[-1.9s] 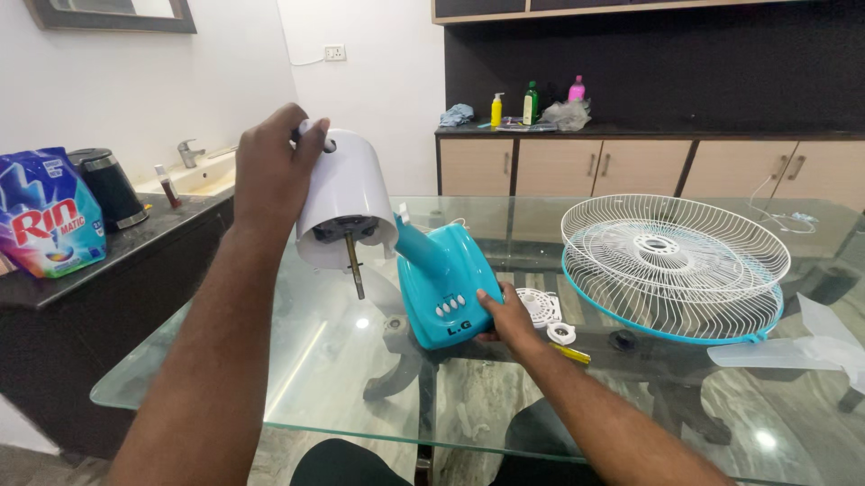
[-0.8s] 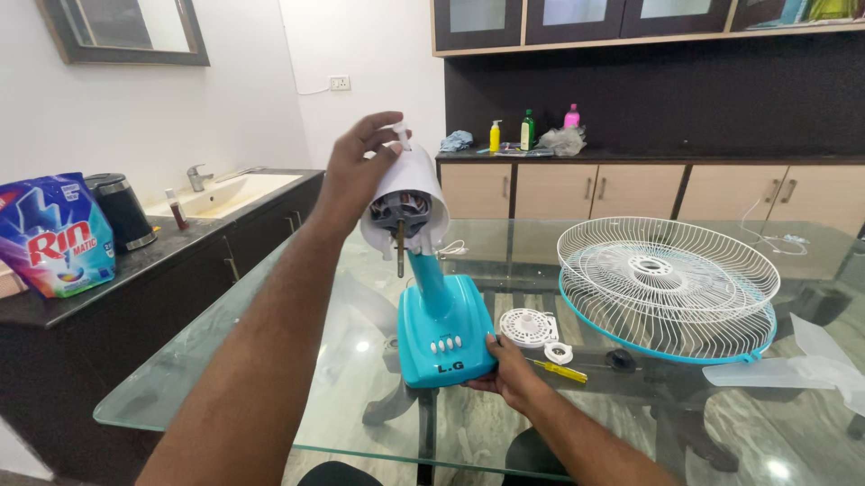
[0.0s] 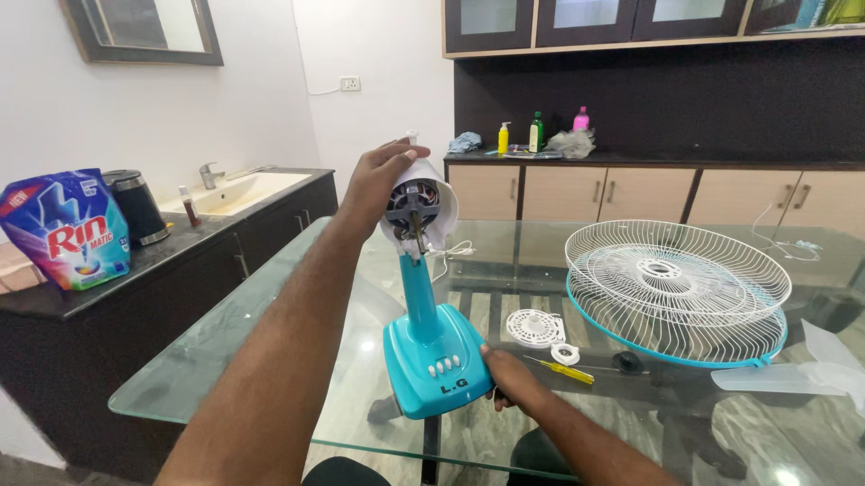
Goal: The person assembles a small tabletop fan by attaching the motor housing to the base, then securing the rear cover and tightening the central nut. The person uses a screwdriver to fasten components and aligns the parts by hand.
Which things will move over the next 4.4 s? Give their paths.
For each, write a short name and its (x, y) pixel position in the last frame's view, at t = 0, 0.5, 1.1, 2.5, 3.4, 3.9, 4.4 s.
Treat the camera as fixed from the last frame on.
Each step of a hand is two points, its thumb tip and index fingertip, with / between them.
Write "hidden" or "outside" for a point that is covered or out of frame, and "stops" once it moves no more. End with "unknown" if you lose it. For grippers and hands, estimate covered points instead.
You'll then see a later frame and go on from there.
left hand: (408, 155)/(425, 156) (409, 159)/(433, 161) (404, 164)/(434, 162) (440, 236)/(430, 178) (441, 220)/(412, 167) stops
right hand: (485, 345)/(480, 374) (484, 353)/(496, 389) (483, 364)/(498, 388) (492, 370)/(504, 383) (490, 369)/(502, 380) (523, 330)/(527, 329) (535, 331)/(533, 314)

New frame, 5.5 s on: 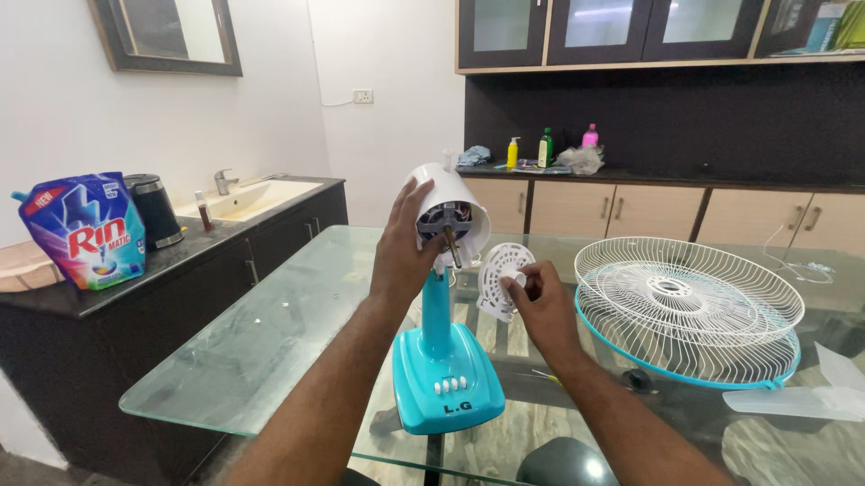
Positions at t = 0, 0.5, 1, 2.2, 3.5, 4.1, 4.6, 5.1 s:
white round perforated motor cover: (506, 279) (493, 278) (458, 257) (450, 234) stops
left hand: (447, 237)/(428, 182) (409, 229)/(427, 183) (404, 203)/(425, 181) (444, 225)/(427, 181) (450, 228)/(424, 179) (447, 224)/(425, 179) stops
right hand: (504, 282)/(522, 275) (485, 299)/(510, 277) (447, 275)/(475, 255) (442, 254)/(465, 240) (449, 254)/(464, 233) (448, 254)/(463, 230) stops

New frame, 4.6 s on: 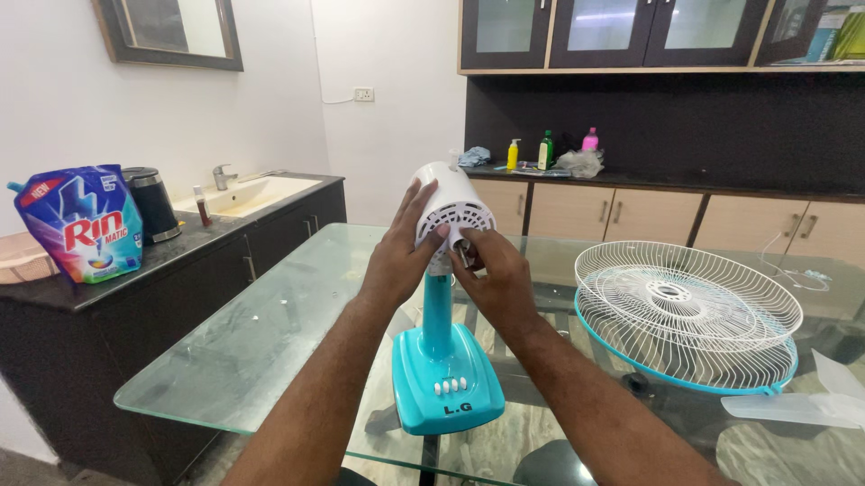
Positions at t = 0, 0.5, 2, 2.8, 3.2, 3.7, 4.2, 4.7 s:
right hand: (450, 255)/(460, 230) (450, 257)/(461, 231) (441, 251)/(485, 190) (446, 252)/(480, 191) (448, 254)/(476, 191) (473, 225)/(475, 186) stops

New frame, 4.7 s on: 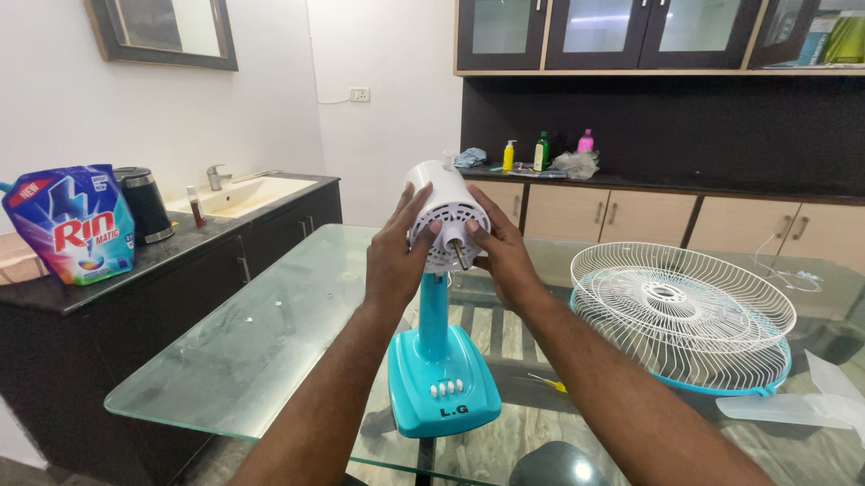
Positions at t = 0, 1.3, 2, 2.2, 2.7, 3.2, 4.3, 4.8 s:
left hand: (439, 222)/(427, 182) (444, 273)/(398, 202) (448, 276)/(396, 194) (449, 277)/(390, 200) (445, 276)/(403, 210) (437, 273)/(401, 213) (443, 268)/(427, 228) (443, 271)/(386, 207)
right hand: (468, 222)/(472, 188) (466, 268)/(480, 211) (462, 267)/(465, 237) (455, 269)/(457, 243) (451, 270)/(451, 235) (451, 273)/(454, 242) (450, 266)/(455, 242) (455, 272)/(453, 254)

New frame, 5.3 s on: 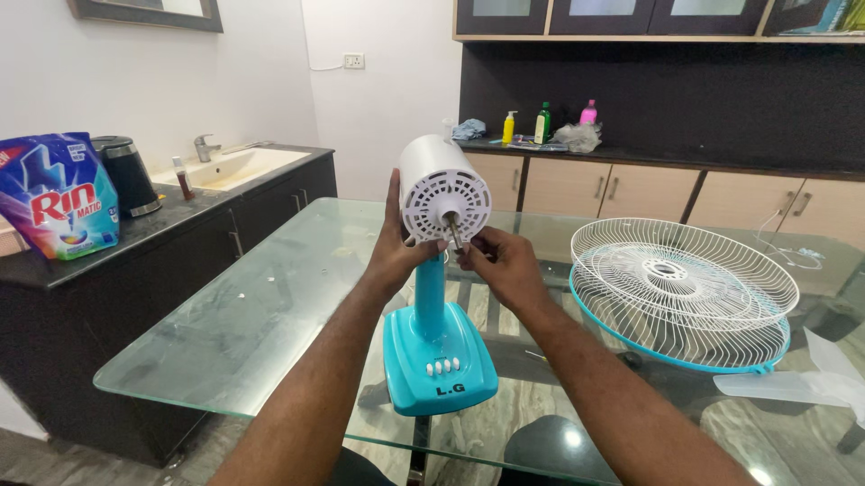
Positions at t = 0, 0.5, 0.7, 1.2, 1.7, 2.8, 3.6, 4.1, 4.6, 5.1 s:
left hand: (444, 247)/(391, 172) (442, 246)/(392, 174) (443, 245)/(391, 175) (447, 244)/(390, 176) (448, 246)/(390, 176) (443, 254)/(385, 178) (443, 227)/(435, 154) (431, 191)/(432, 151) (431, 188)/(435, 153) (428, 176)/(435, 150)
right hand: (467, 249)/(460, 240) (464, 247)/(459, 240) (464, 245)/(459, 240) (468, 242)/(461, 239) (467, 243)/(460, 237) (474, 269)/(470, 252) (463, 238)/(495, 175) (471, 210)/(479, 175) stops

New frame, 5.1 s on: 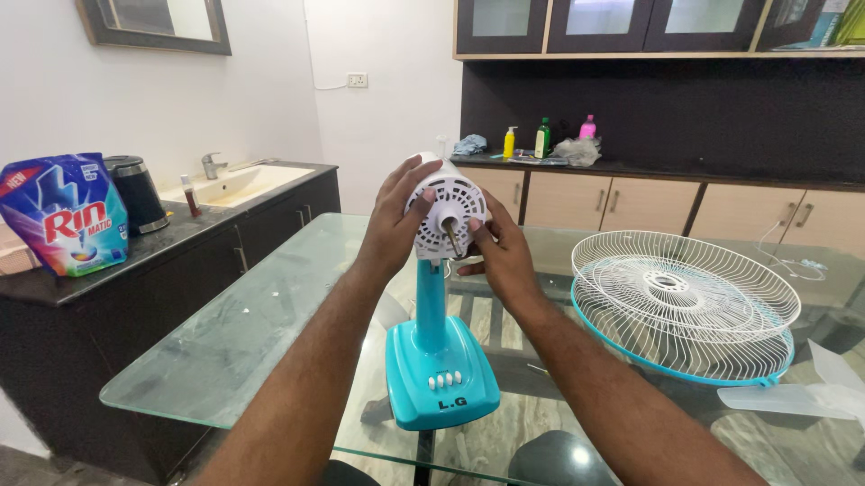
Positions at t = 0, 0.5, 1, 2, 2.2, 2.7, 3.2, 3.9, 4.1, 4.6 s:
left hand: (429, 190)/(436, 165) (424, 175)/(434, 159) (425, 181)/(432, 161) (427, 174)/(431, 160) (423, 166)/(428, 157) (426, 169)/(428, 158) stops
right hand: (471, 222)/(478, 190) (472, 210)/(471, 186) (470, 214)/(472, 182) (471, 211)/(467, 186) (468, 205)/(466, 182) (453, 270)/(448, 252) (451, 253)/(450, 269) (454, 240)/(450, 260) (453, 240)/(452, 256) (479, 229)/(471, 238)

